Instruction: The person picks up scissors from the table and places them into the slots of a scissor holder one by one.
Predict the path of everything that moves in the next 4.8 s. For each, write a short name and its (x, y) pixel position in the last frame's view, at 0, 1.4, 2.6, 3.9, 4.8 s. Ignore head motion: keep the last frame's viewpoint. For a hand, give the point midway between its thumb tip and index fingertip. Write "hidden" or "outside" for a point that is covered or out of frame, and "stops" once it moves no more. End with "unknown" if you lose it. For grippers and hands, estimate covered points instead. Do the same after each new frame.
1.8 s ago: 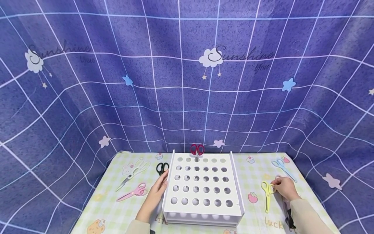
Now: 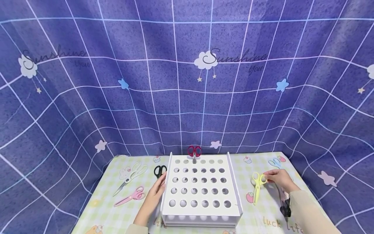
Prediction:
yellow scissors: (258, 186) (251, 157) (238, 144) (220, 148) (216, 153)
right hand: (261, 176) (255, 150) (243, 135) (224, 140) (220, 145)

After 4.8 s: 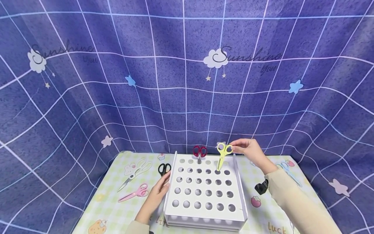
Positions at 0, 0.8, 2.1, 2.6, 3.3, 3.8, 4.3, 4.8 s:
yellow scissors: (223, 155) (221, 159) (220, 166) (219, 167) stops
right hand: (227, 147) (225, 152) (222, 162) (220, 165) (218, 166) (218, 166) (219, 166) (223, 164)

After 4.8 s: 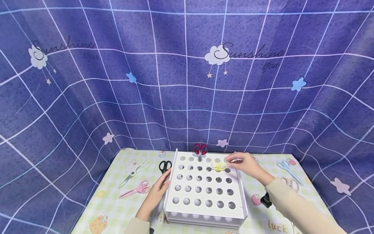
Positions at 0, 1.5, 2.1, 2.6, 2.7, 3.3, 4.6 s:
right hand: (223, 162) (261, 160) (278, 163) (287, 168) (288, 168) (291, 175) (291, 185)

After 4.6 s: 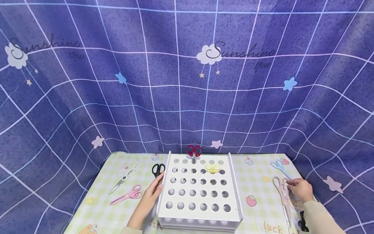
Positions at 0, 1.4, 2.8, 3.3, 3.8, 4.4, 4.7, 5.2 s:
large dusty-pink scissors: (285, 198) (286, 197) (278, 183) (275, 171) (273, 163) (265, 150) (258, 145) (244, 139)
right hand: (284, 184) (289, 186) (283, 167) (283, 159) (284, 150) (276, 141) (270, 135) (257, 131)

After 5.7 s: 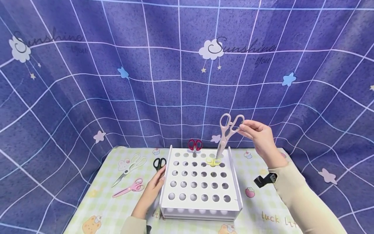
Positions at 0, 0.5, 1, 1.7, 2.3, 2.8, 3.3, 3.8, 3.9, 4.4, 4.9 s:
large dusty-pink scissors: (226, 135) (213, 135) (202, 138) (190, 150) (188, 156) (185, 161) stops
right hand: (238, 125) (225, 125) (214, 129) (200, 140) (194, 146) (192, 153) (190, 158) stops

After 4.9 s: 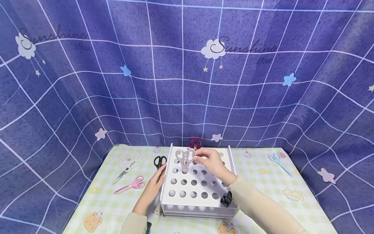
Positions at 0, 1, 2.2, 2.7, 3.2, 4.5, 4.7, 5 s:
right hand: (189, 157) (198, 154) (244, 143) (252, 140) (263, 137) (271, 148) (273, 152) (275, 153)

